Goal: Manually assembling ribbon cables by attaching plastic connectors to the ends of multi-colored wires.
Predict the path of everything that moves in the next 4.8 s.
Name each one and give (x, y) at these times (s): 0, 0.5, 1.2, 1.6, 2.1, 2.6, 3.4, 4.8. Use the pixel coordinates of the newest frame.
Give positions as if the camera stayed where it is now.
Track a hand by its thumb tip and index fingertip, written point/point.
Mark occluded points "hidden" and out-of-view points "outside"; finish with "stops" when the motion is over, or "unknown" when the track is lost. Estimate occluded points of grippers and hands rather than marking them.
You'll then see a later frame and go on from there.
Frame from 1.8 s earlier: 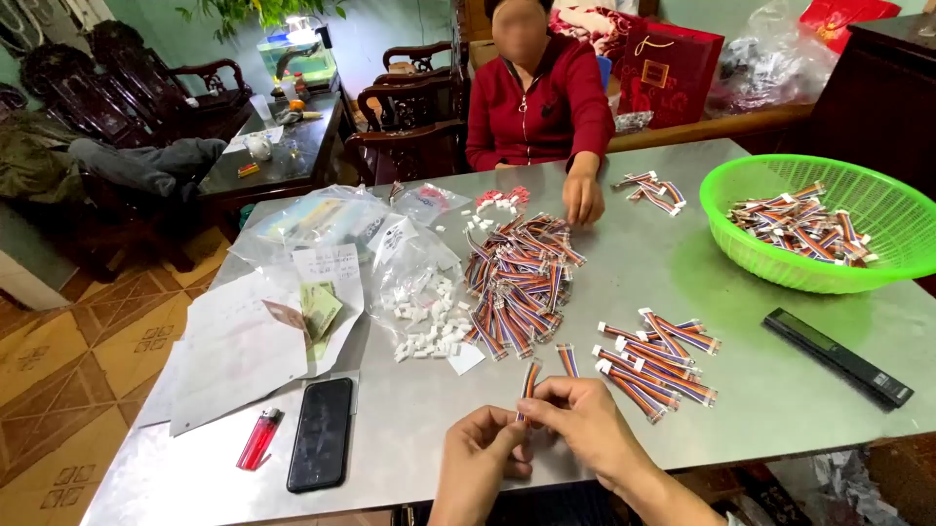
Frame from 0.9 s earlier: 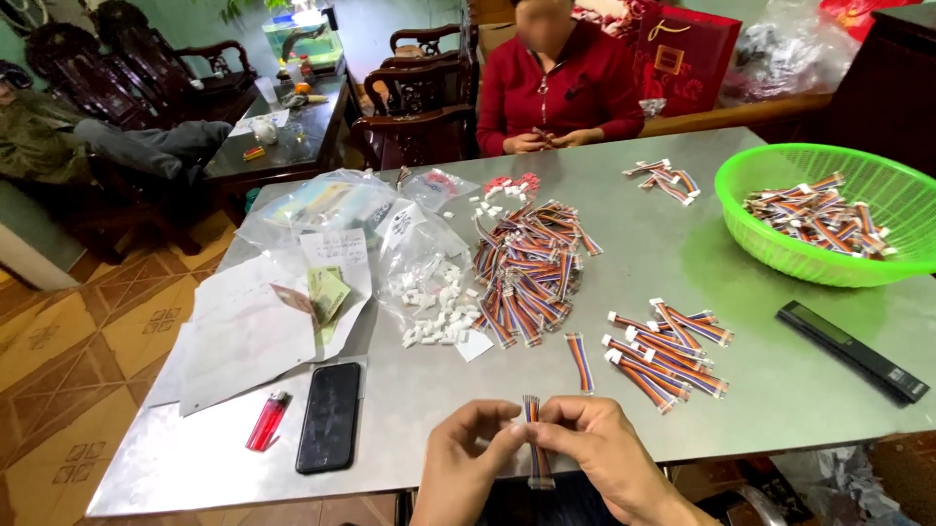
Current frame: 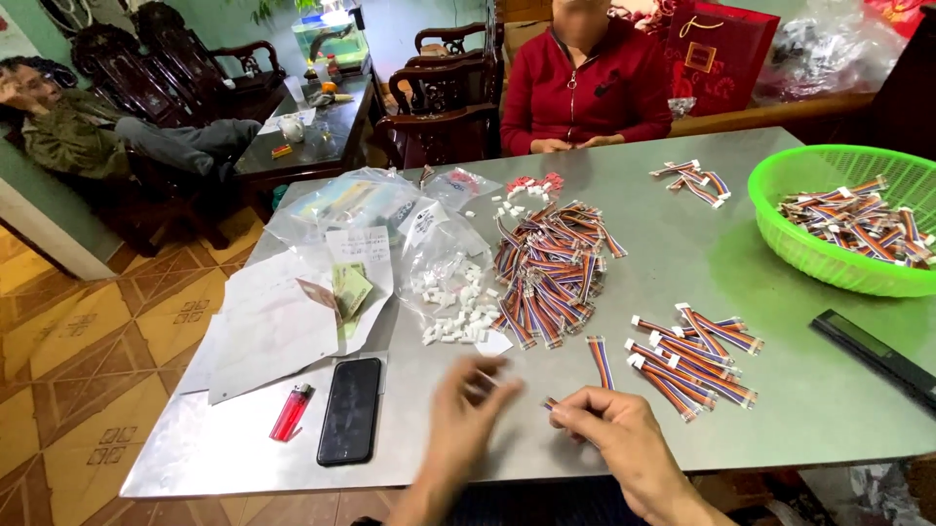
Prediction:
multi-colored ribbon cable: (557, 409) (559, 404) (548, 419) (548, 419) (551, 428) stops
small white plastic connector: hidden hidden (529, 411) (533, 414) (539, 423) (535, 425) (539, 430) (542, 422)
left hand: (520, 383)/(509, 367) (479, 365)/(484, 358) (523, 406)/(533, 399) (529, 410)/(542, 400) (532, 419)/(547, 411) (531, 425)/(544, 415) (538, 428)/(550, 417) (535, 413)/(538, 435)
right hand: (555, 413)/(552, 422) (558, 410)/(555, 419) (553, 421)/(546, 429) (551, 422)/(550, 437) (555, 427)/(564, 451) (551, 430)/(551, 442) stops

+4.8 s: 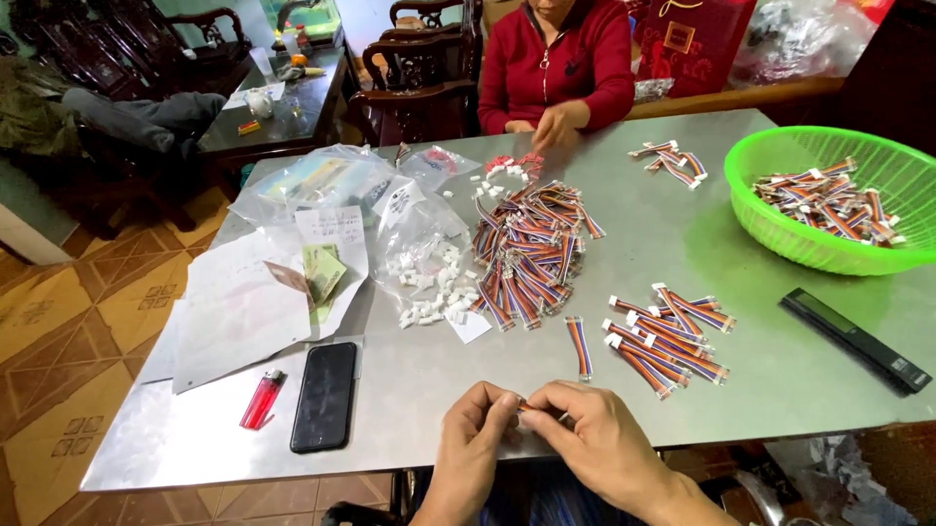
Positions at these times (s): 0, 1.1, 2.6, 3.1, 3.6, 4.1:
multi-colored ribbon cable: (532, 409) (642, 356) hidden hidden hidden hidden
multi-colored ribbon cable: (579, 348) (588, 337) (544, 421) (548, 459) (563, 393) (549, 384)
small white plastic connector: (521, 403) (616, 339) hidden hidden hidden hidden
left hand: (513, 395)/(516, 416) (560, 356)/(556, 356) (536, 439)/(531, 437) (533, 408)/(525, 419) (440, 334)/(433, 322) (428, 343)/(425, 344)
right hand: (524, 415)/(529, 427) (618, 344)/(603, 324) (528, 405)/(543, 421) (529, 429)/(544, 449) (548, 382)/(550, 393) (545, 389)/(550, 401)

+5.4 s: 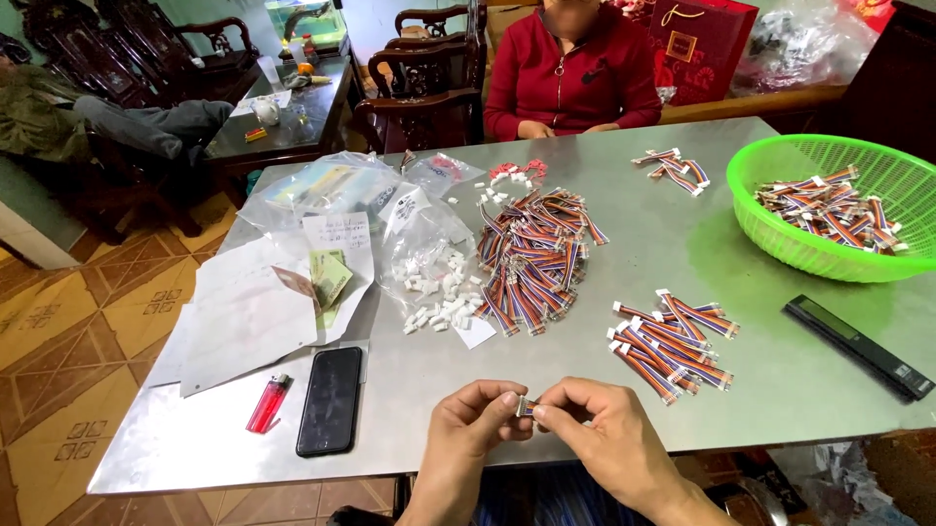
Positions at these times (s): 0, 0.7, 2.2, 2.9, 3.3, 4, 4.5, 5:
multi-colored ribbon cable: (534, 409) (534, 416) (531, 422) (534, 425) (625, 360) (651, 352) (652, 367) (652, 367)
multi-colored ribbon cable: hidden hidden hidden hidden hidden (500, 330) (545, 386) (547, 441)
small white plastic connector: (521, 405) (523, 415) (524, 412) (527, 416) (596, 349) (610, 345) (619, 343) (619, 343)
left hand: (517, 395)/(526, 394) (521, 417)/(529, 405) (522, 408)/(523, 428) (521, 409)/(521, 427) (556, 333)/(516, 330) (503, 345)/(502, 347) (542, 421)/(541, 431) (531, 414)/(530, 409)
right hand: (537, 409)/(541, 429) (538, 417)/(539, 431) (528, 423)/(529, 439) (527, 425)/(531, 444) (600, 356)/(609, 372) (612, 344)/(617, 344) (533, 408)/(537, 418) (524, 419)/(550, 440)

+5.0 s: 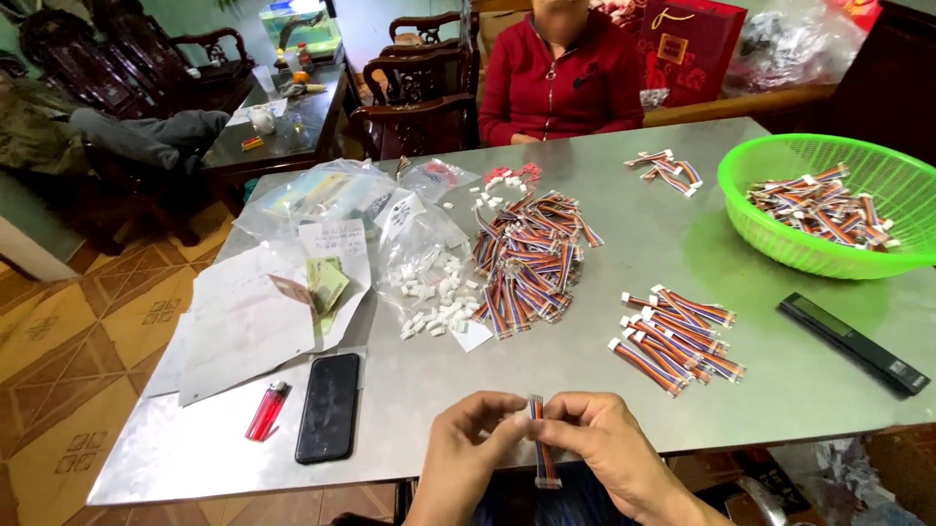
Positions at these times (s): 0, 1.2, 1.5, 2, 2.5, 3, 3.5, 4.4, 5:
multi-colored ribbon cable: (543, 443) (552, 389) (535, 399) (534, 405) (535, 406) (534, 417) stops
small white plastic connector: hidden hidden (515, 395) (520, 398) (522, 401) (523, 411) stops
left hand: (527, 416)/(526, 411) (448, 346)/(445, 347) (507, 387)/(516, 389) (515, 390)/(524, 388) (519, 393)/(527, 391) (520, 408)/(529, 402) (522, 413)/(529, 409) (523, 410)/(528, 406) (516, 405)/(528, 403)
right hand: (520, 421)/(546, 442) (550, 393)/(547, 402) (540, 404)/(530, 407) (539, 407)/(536, 418) (540, 407)/(535, 419) (541, 418)/(545, 439) (536, 416)/(539, 431) (531, 420)/(534, 431) (529, 416)/(529, 431)

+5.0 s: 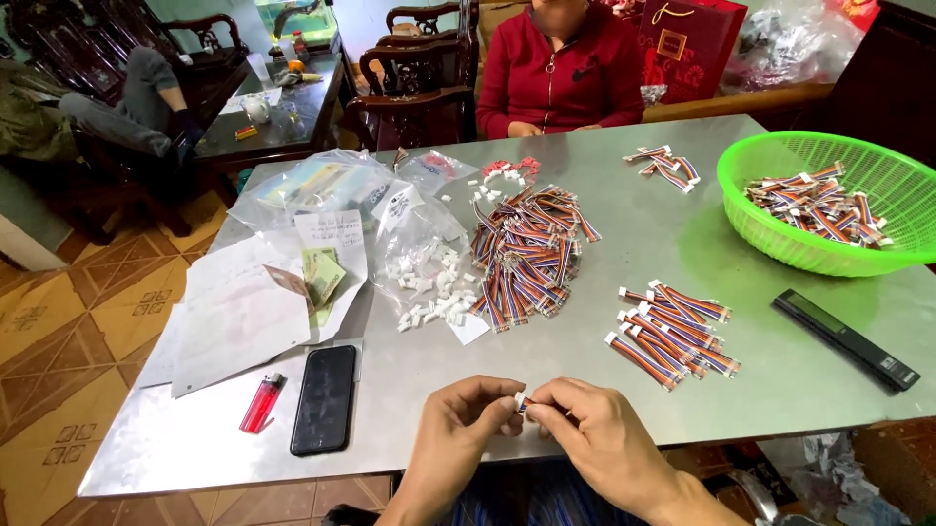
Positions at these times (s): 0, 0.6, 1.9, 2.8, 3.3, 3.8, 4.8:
multi-colored ribbon cable: (532, 406) (530, 406) (598, 365) (630, 366) stops
multi-colored ribbon cable: hidden hidden (487, 298) (541, 388) (539, 439) (528, 401) (539, 387)
small white plastic connector: (519, 400) (524, 399) (574, 356) (598, 341) stops
left hand: (515, 397)/(527, 395) (519, 393)/(520, 415) (475, 322)/(475, 320) (548, 423)/(528, 381) (534, 406)/(532, 408) (522, 386)/(519, 397) (479, 368)/(485, 364)
right hand: (528, 408)/(527, 423) (526, 411)/(527, 431) (579, 370)/(577, 376) (531, 398)/(540, 413) (527, 420)/(542, 440) (533, 401)/(530, 413) (541, 390)/(542, 403)

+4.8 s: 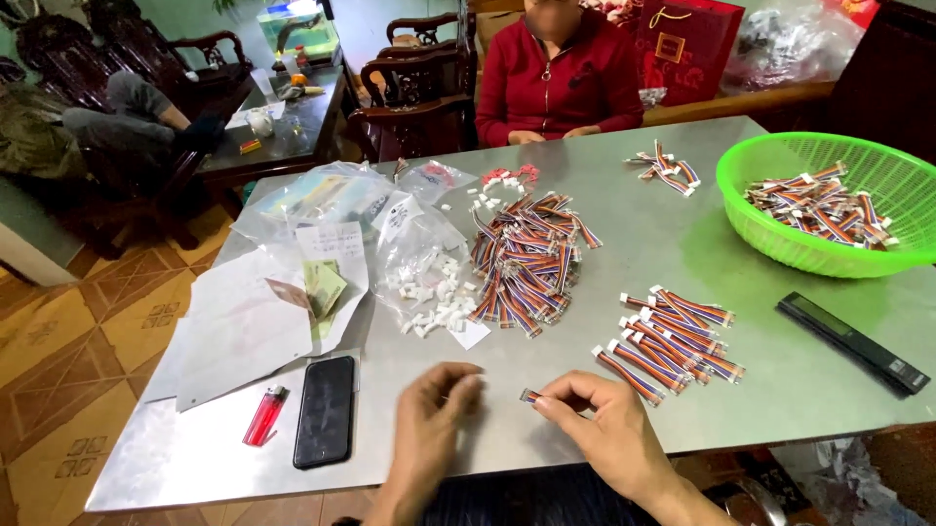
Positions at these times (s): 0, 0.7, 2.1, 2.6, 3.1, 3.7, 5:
multi-colored ribbon cable: (537, 399) (531, 407) (536, 418) (534, 411) (536, 411) (534, 409) (540, 414)
left hand: (476, 380)/(483, 375) (513, 395)/(518, 394) (521, 414)/(524, 410) (520, 408)/(526, 407) (522, 405)/(527, 402) (518, 408)/(525, 404) (535, 401)/(531, 423)
right hand: (538, 402)/(539, 415) (535, 409)/(530, 423) (540, 419)/(548, 436) (534, 410)/(533, 418) (530, 420)/(542, 433) (531, 417)/(531, 423) (539, 416)/(546, 428)

